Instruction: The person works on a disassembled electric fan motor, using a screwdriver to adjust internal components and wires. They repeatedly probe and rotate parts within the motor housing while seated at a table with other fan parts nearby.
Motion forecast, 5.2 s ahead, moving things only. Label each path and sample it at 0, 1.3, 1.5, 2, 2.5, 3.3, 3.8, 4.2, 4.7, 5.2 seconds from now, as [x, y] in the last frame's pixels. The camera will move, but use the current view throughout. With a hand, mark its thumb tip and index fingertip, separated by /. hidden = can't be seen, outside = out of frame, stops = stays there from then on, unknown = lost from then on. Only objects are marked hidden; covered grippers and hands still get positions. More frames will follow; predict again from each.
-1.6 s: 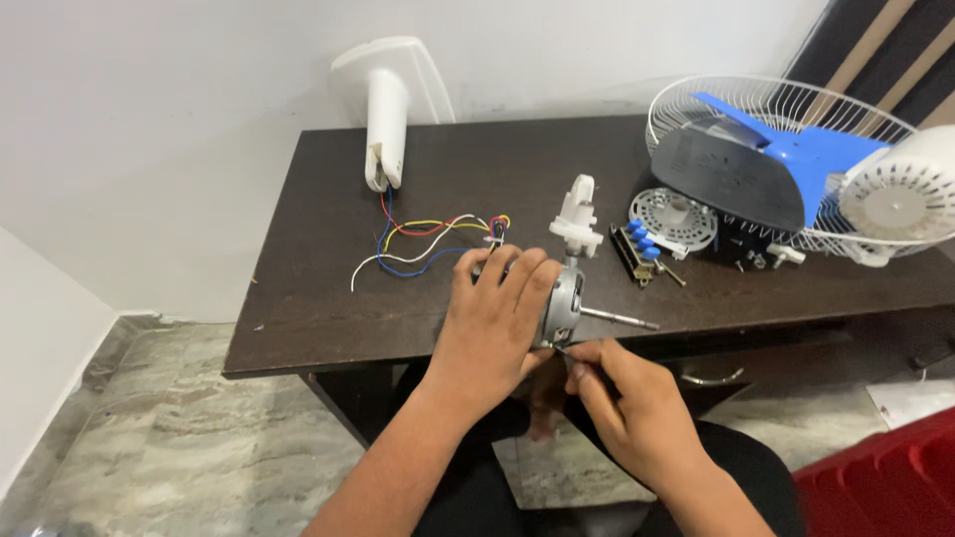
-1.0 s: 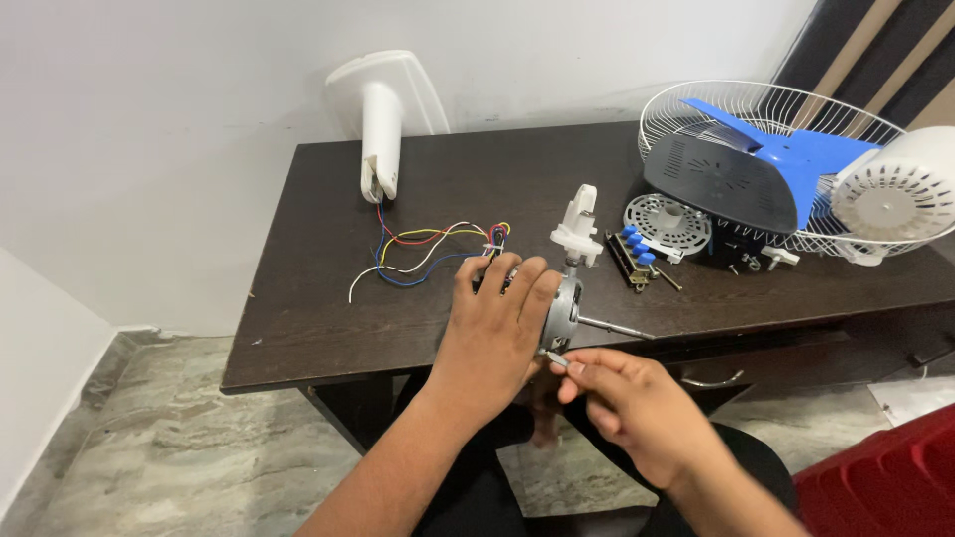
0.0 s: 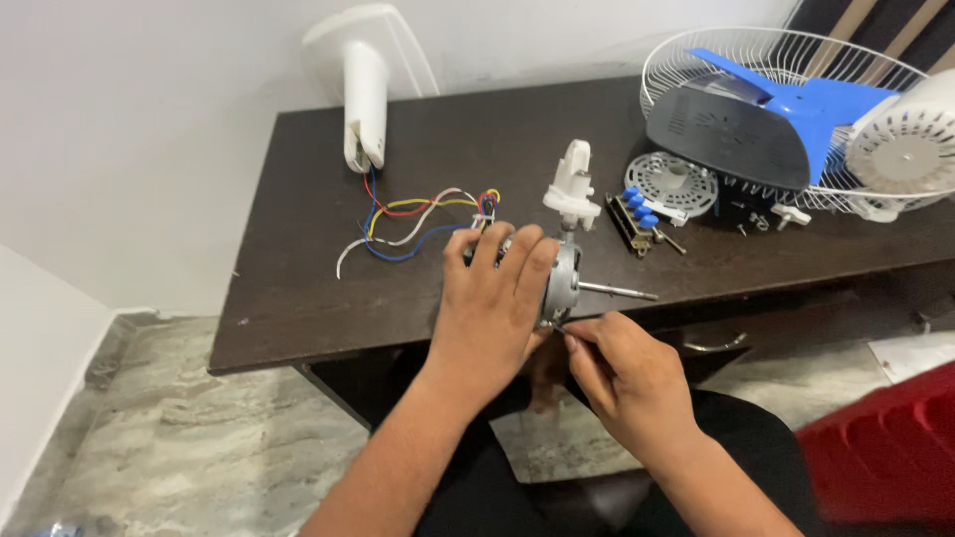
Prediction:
grey metal fan motor with shaft and wires: [537, 280] [542, 281] [541, 285] [525, 266] [521, 271] [516, 261] [487, 265] [481, 274] [473, 275] [473, 273]
thin blue-handled metal tool: [561, 331] [551, 331] [559, 320] [577, 292] [593, 268] [619, 261] stops
long metal screw: [671, 242] [671, 242] [671, 242] [671, 242] [671, 242] [671, 242] [671, 242] [678, 237] [720, 228] [498, 263]
left hand: [546, 322]/[552, 242] [546, 324]/[554, 243] [549, 324]/[555, 245] [552, 319]/[523, 228] [549, 323]/[520, 223] [547, 316]/[504, 210] [500, 301]/[473, 224] [499, 317]/[473, 237] [492, 314]/[463, 236] [497, 311]/[466, 228]
right hand: [571, 343]/[572, 329] [566, 325]/[557, 341] [567, 329]/[555, 345] [678, 320]/[669, 304] [601, 267]/[606, 236] [595, 305]/[594, 289] [710, 264]/[711, 247] [693, 251]/[699, 249] [735, 243]/[737, 243] [511, 288]/[514, 270]

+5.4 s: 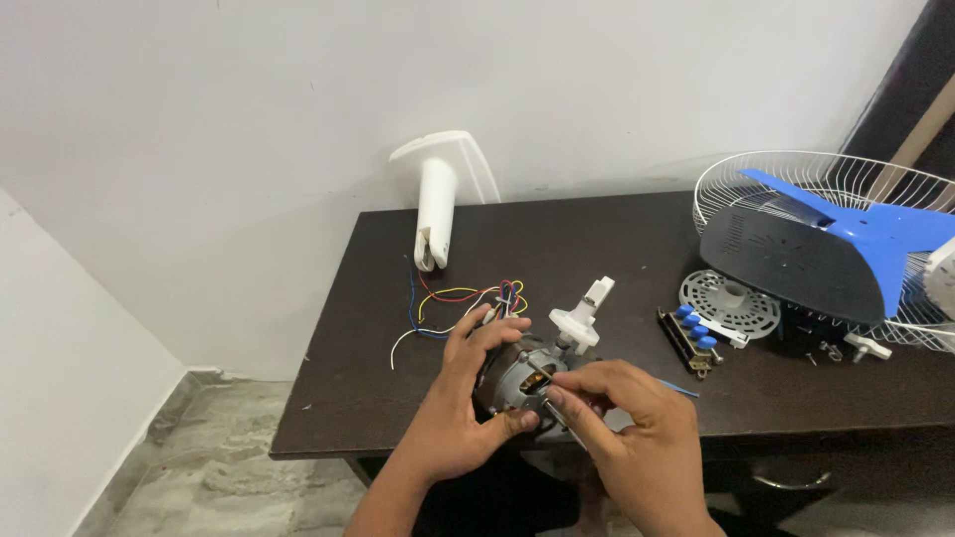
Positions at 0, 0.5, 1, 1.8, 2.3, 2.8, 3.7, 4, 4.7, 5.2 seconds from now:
grey metal fan motor with shaft and wires: [522, 379] [522, 384] [526, 382] [539, 379] [537, 365] [541, 364] [540, 385] [532, 407] [541, 383] [538, 390]
long metal screw: [546, 376] [544, 378] [546, 368] [581, 503] outside [609, 533] [643, 471] [572, 371] [556, 363] [555, 374]
left hand: [543, 423]/[519, 338] [540, 425]/[518, 341] [548, 421]/[522, 334] [563, 424]/[535, 337] [567, 412]/[525, 321] [572, 407]/[530, 321] [570, 422]/[525, 333] [567, 442]/[516, 361] [568, 420]/[521, 331] [566, 423]/[519, 340]
right hand: [552, 397]/[559, 381] [556, 398]/[563, 380] [561, 377]/[573, 371] [583, 363]/[600, 386] [611, 482]/[590, 466] outside/[599, 534] [652, 499]/[652, 483] [589, 371]/[587, 356] [585, 379]/[587, 364] [586, 381]/[587, 373]

